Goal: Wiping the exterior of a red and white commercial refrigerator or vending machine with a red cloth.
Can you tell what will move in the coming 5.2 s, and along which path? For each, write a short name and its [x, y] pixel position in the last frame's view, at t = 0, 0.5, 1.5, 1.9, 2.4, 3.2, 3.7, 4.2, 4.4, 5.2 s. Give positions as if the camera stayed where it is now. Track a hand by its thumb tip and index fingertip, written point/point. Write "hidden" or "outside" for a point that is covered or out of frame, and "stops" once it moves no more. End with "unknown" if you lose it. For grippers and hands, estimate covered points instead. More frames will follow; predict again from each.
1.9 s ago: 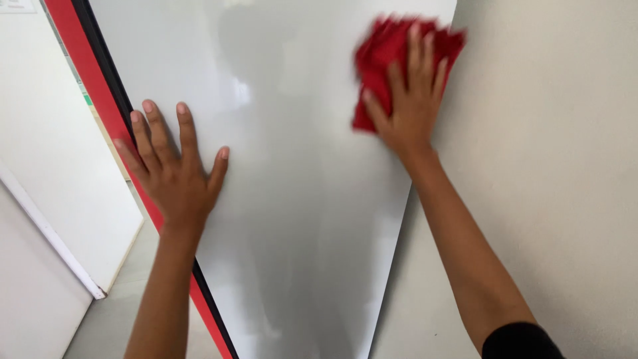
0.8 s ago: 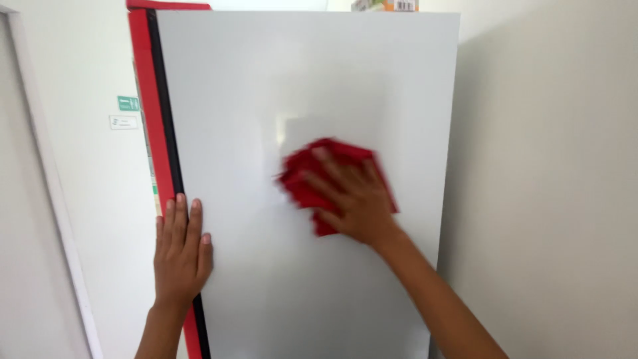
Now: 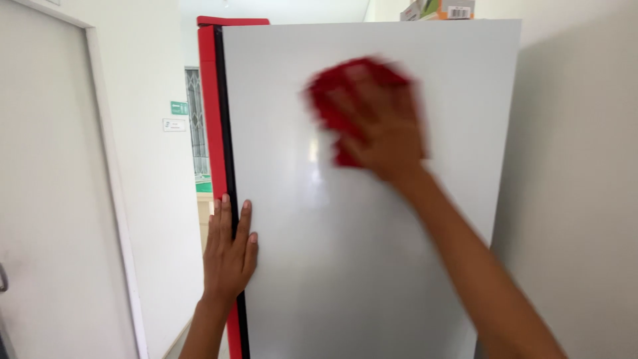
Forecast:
red cloth: [365, 108] [357, 65] [289, 106] [302, 280] [388, 205] [334, 278] [317, 99] [228, 128] [248, 76] [462, 173]
left hand: [252, 233]/[247, 202] [251, 233]/[247, 204] [243, 265]/[205, 245] [260, 270]/[230, 244] [282, 269]/[262, 240] [274, 266]/[260, 238] [272, 260]/[260, 234] [272, 264]/[264, 237] [271, 266]/[263, 238] [258, 274]/[246, 243]
right hand: [340, 137]/[329, 97] [323, 66]/[342, 32] [260, 138]/[248, 103] [304, 292]/[280, 269] [357, 224]/[365, 191] [326, 298]/[313, 266] [280, 113]/[283, 74] [212, 167]/[192, 136] [224, 108]/[207, 69] [437, 204]/[454, 183]

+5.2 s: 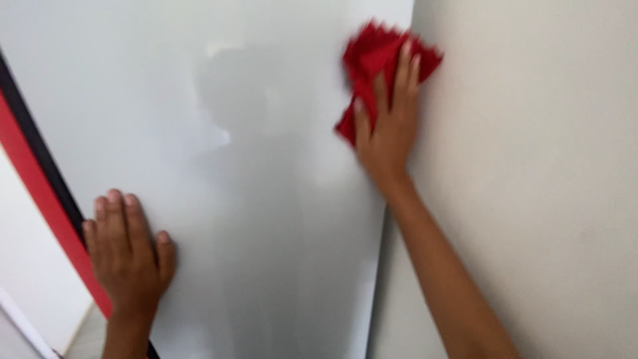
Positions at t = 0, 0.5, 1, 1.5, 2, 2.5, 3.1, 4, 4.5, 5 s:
red cloth: [384, 75] [388, 201] [398, 194] [409, 188] [399, 248] [396, 174] [369, 285] [369, 174] [191, 300] [111, 128]
right hand: [360, 116]/[376, 89] [369, 217]/[379, 192] [375, 209]/[389, 184] [383, 210]/[393, 185] [376, 259]/[390, 235] [369, 191]/[384, 164] [348, 311]/[353, 286] [316, 217]/[328, 187] [193, 324]/[146, 300] [94, 171]/[51, 115]

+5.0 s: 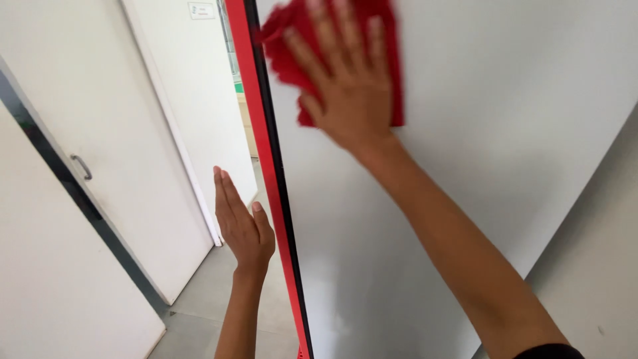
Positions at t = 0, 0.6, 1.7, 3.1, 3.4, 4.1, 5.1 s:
red cloth: [337, 58] [313, 143] [424, 173] outside outside outside outside
left hand: [249, 200]/[221, 173] [242, 206]/[215, 177] [322, 217]/[303, 184] outside outside outside outside
right hand: [310, 95]/[306, 39] [312, 196]/[275, 169] [382, 207]/[392, 163] outside outside outside outside

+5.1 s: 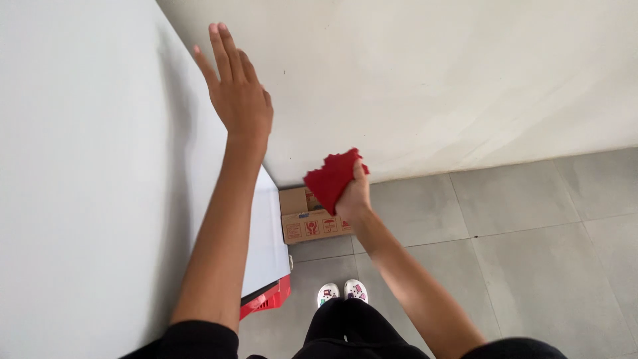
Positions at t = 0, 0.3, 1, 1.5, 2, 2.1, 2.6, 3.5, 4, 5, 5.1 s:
red cloth: [335, 179] [297, 123] [247, 176] [257, 202] [248, 171] [264, 211] [227, 116] [226, 159] [215, 131] [241, 200] [247, 216]
left hand: [253, 80]/[241, 50] [215, 116]/[197, 47] [206, 105]/[193, 78] [198, 105]/[193, 75] [204, 103]/[196, 92] [203, 106]/[196, 95] [202, 108]/[193, 87] [260, 156]/[246, 146] [221, 140]/[209, 116] [241, 206]/[239, 184] [242, 201]/[240, 180]
right hand: [361, 157]/[339, 153] [315, 104]/[292, 103] [235, 156]/[230, 154] [245, 182]/[245, 175] [237, 180]/[237, 162] [252, 199]/[253, 188] [218, 164]/[210, 149] [256, 222]/[244, 194] [303, 32]/outside [310, 11]/outside [311, 11]/outside

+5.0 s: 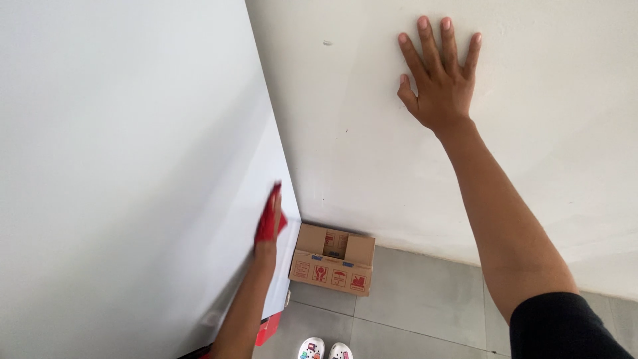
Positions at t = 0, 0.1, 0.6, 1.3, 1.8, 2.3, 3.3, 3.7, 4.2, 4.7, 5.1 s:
red cloth: [271, 217] [271, 235] [281, 214] [281, 215] [270, 186] [267, 176] [189, 242] [205, 183] [189, 154] [205, 261] [62, 332]
left hand: [269, 222]/[276, 201] [272, 218]/[277, 197] [277, 197]/[284, 180] [274, 221]/[281, 196] [275, 193]/[281, 163] [256, 218]/[254, 187] [43, 343]/outside [37, 349]/outside [36, 342]/outside outside outside
right hand: [408, 70]/[404, 39] [410, 71]/[406, 38] [419, 79]/[416, 45] [418, 81]/[408, 50] [313, 182]/[325, 161] [274, 185]/[259, 184] [174, 289]/[175, 261] [195, 230]/[213, 182] [174, 209]/[184, 163] [220, 284]/[193, 288] [102, 355]/outside

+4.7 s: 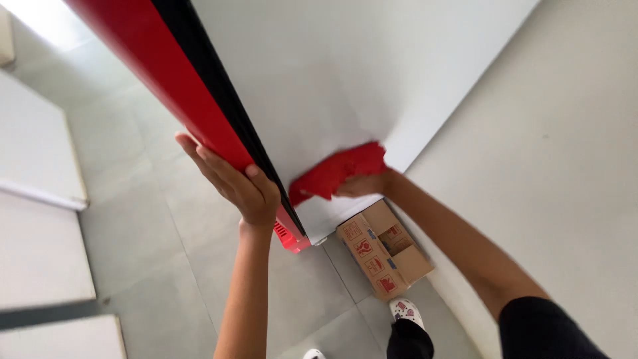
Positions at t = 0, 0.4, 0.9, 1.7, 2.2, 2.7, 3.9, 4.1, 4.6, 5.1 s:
red cloth: [339, 171] [291, 127] [282, 135] [311, 184] [334, 186] [412, 27] [422, 146] [417, 159] [314, 174] [295, 229]
left hand: [248, 163]/[198, 146] [232, 202]/[191, 192] [267, 238]/[240, 226] [274, 237]/[238, 230] [276, 199]/[241, 190] [285, 209]/[235, 228] [309, 203]/[281, 202] [308, 213]/[280, 214] [280, 256]/[246, 259] [273, 264]/[244, 262]
right hand: [330, 195]/[317, 179] [283, 163]/[255, 159] [269, 172]/[234, 175] [307, 199]/[282, 197] [322, 196]/[301, 189] [333, 80]/[331, 18] [391, 159]/[425, 132] [385, 173]/[415, 146] [301, 214]/[289, 196] [288, 236]/[264, 236]

